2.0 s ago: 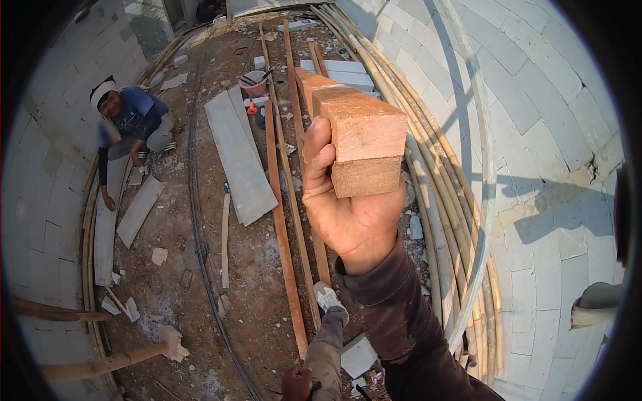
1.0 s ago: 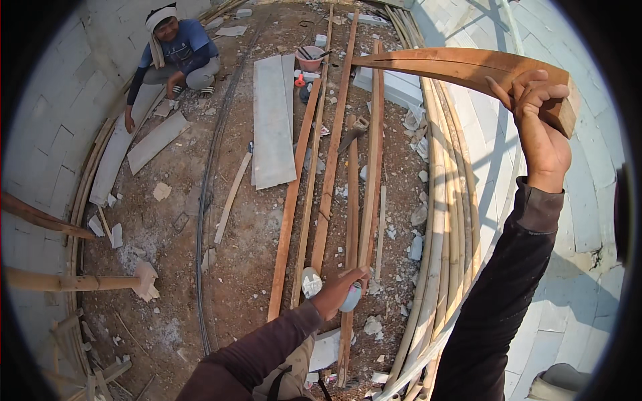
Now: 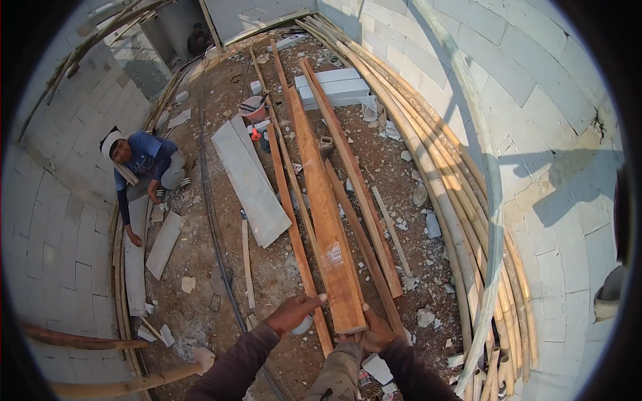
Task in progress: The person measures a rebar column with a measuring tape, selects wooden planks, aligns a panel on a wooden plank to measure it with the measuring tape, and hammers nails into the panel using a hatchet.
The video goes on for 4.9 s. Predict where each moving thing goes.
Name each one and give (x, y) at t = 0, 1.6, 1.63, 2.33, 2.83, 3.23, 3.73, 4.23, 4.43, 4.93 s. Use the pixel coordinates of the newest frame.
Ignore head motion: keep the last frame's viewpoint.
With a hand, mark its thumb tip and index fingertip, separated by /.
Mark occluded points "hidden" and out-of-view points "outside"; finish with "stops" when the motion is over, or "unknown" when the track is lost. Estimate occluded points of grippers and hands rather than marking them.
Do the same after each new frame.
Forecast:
reddish-brown double wooden plank: (323, 211) (344, 228) (336, 232) (344, 216) (334, 204) (314, 245) (301, 243) (309, 222) (307, 228) (311, 214)
measuring tape: (301, 324) (328, 356) (326, 359) (321, 332) (314, 326) (296, 377) outside hidden hidden hidden
left hand: (320, 290)/(317, 302) (320, 314)/(351, 303) (315, 314)/(353, 300) (306, 281)/(362, 269) (304, 278)/(363, 269) (314, 340)/(336, 330) (307, 382)/(310, 367) (339, 387)/(324, 384) (357, 396)/(347, 395) (365, 397)/(353, 398)
right hand: (364, 304)/(341, 308) outside/(372, 369) outside/(371, 374) outside outside/(389, 377) outside/(345, 397) (323, 269)/(327, 272) (313, 237)/(313, 252) (324, 241)/(321, 257) (337, 204)/(337, 228)

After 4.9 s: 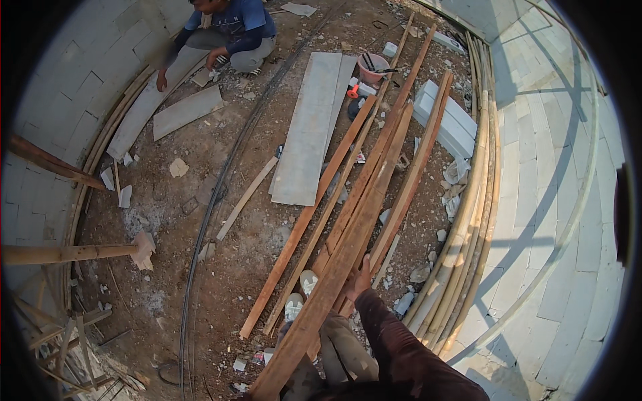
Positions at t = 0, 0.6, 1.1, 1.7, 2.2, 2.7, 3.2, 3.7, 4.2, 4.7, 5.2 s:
reddish-brown double wooden plank: (346, 256) (328, 282) (251, 270) (214, 288) (239, 275) (232, 246) (245, 192) stops
long grey panel: (309, 128) (309, 128) (309, 128) (309, 128) (309, 128) (309, 128) (309, 128) (309, 128) (309, 128) (305, 167) (299, 158)
measuring tape: hidden hidden hidden hidden hidden hidden hidden (298, 326) (296, 318) (295, 310) (293, 303)
left hand: outside outside (204, 400)/(196, 391) (196, 381)/(189, 371) (208, 356)/(203, 350) (215, 345)/(203, 337) (231, 314)/(232, 311) (302, 305)/(300, 311) (222, 232)/(210, 227) (310, 301)/(309, 304) (288, 284)/(291, 288)
right hand: (368, 253)/(347, 259) (342, 264)/(332, 266) (246, 275)/(253, 276) (209, 279)/(217, 277) (227, 258)/(235, 262) (242, 316)/(250, 309) (195, 262)/(199, 251) (351, 253)/(355, 256) (274, 212)/(274, 201) (316, 192)/(325, 194) (312, 195)/(314, 196)

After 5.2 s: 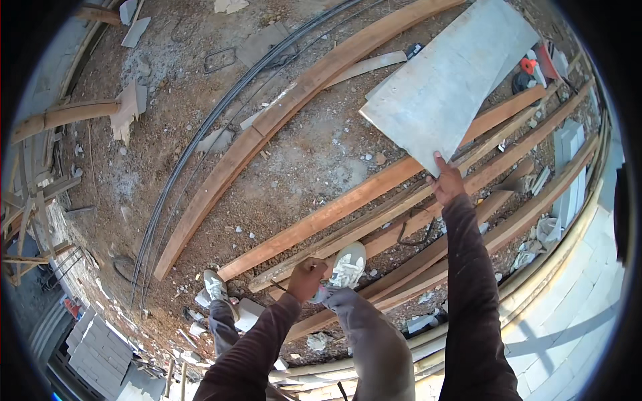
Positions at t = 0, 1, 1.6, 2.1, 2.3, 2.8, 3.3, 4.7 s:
light brown double wooden plank: (517, 226) (517, 226) (429, 257) (483, 268) (495, 316) (541, 379) (556, 392) (506, 350)
long grey panel: (451, 85) (527, 284) (411, 236) (459, 236) stops
measuring tape: (319, 294) (263, 295) (254, 240) (219, 268) (245, 339) hidden hidden (209, 353)
left hand: (325, 263)/(326, 266) (279, 264)/(284, 271) (272, 221)/(275, 230) (241, 250)/(241, 257) (278, 331)/(277, 326) unknown
right hand: (437, 150)/(434, 151) (347, 307)/(348, 304) (344, 301)/(356, 308) (352, 331)/(371, 335) (368, 392)/(379, 381) unknown

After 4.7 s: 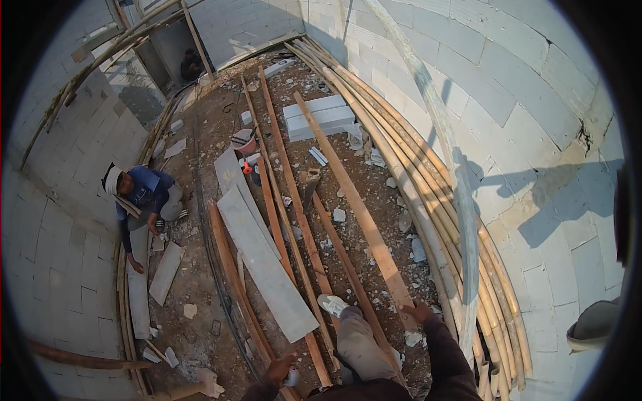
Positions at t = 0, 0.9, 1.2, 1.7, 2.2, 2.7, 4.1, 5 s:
light brown double wooden plank: (356, 206) (334, 206) (317, 225) stops
long grey panel: (263, 263) (263, 263) (263, 263) (269, 319) (271, 388) (283, 392) (303, 393) (299, 400)
measuring tape: (291, 377) (346, 381) (382, 377) (365, 375) outside outside outside outside
left hand: (292, 353)/(294, 362) (336, 365)/(343, 367) (368, 369)/(374, 369) (348, 370)/(356, 367) outside stops
right hand: (399, 306)/(404, 304) (355, 286)/(360, 281) (307, 285)/(313, 280) (297, 305)/(301, 303) (333, 377)/(338, 377) (299, 324)/(306, 327) (304, 322)/(306, 321) (299, 339)/(302, 336)

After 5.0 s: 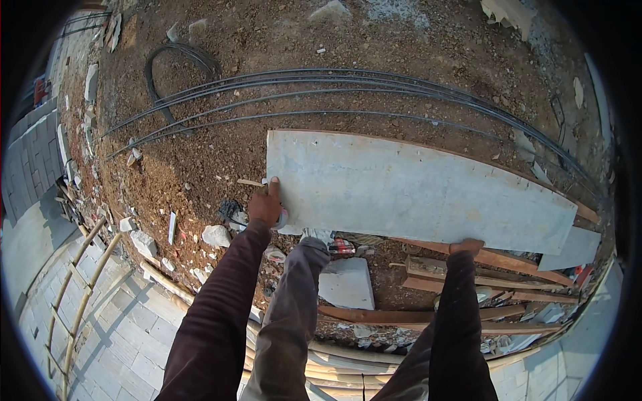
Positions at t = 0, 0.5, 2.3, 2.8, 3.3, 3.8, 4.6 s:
long grey panel: (416, 192) (418, 193) (420, 190) (398, 186) (402, 184) (410, 191) (432, 204)
measuring tape: (281, 218) (282, 218) (278, 219) (279, 214) (273, 172) (260, 171) (255, 167)
left hand: (275, 177)/(275, 191) (277, 179)/(277, 191) (273, 180)/(272, 192) (278, 172)/(277, 178) (281, 143)/(281, 144) (272, 138)/(269, 147) (263, 134)/(259, 144)
right hand: (481, 234)/(474, 226) (482, 229)/(470, 225) (425, 161)/(446, 140) (435, 166)/(448, 152) (435, 166)/(446, 151) (426, 161)/(440, 147) (418, 156)/(432, 143)

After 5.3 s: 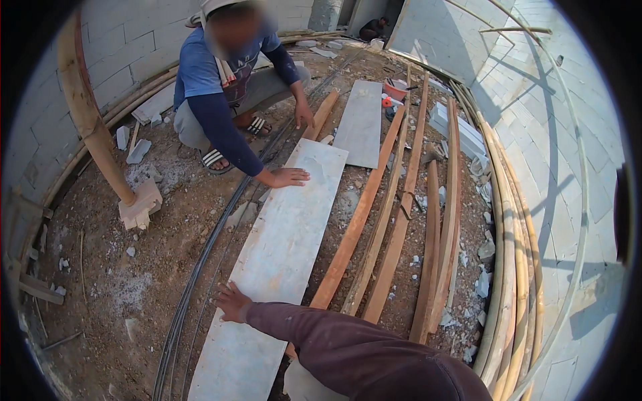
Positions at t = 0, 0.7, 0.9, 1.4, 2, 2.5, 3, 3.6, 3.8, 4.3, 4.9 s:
long grey panel: (276, 261) (241, 350) (237, 363) (239, 378) (234, 370) (234, 360) (235, 373) (230, 383) (236, 367) outside outside
measuring tape: outside outside outside (217, 395) outside outside outside outside outside outside outside
left hand: outside (197, 391)/outside (201, 392)/outside (196, 386)/(204, 396) (197, 392)/(198, 399) (202, 392)/(206, 400) (203, 389)/(208, 394) (202, 393)/(210, 395) outside outside outside
right hand: (226, 317)/(219, 296) (254, 323)/(237, 307) (239, 339)/(219, 327) (239, 331)/(222, 320) (237, 332)/(226, 319) (238, 341)/(229, 321) (239, 340)/(228, 318) (230, 340)/(230, 319) (219, 345)/(218, 327) outside outside/(186, 399)

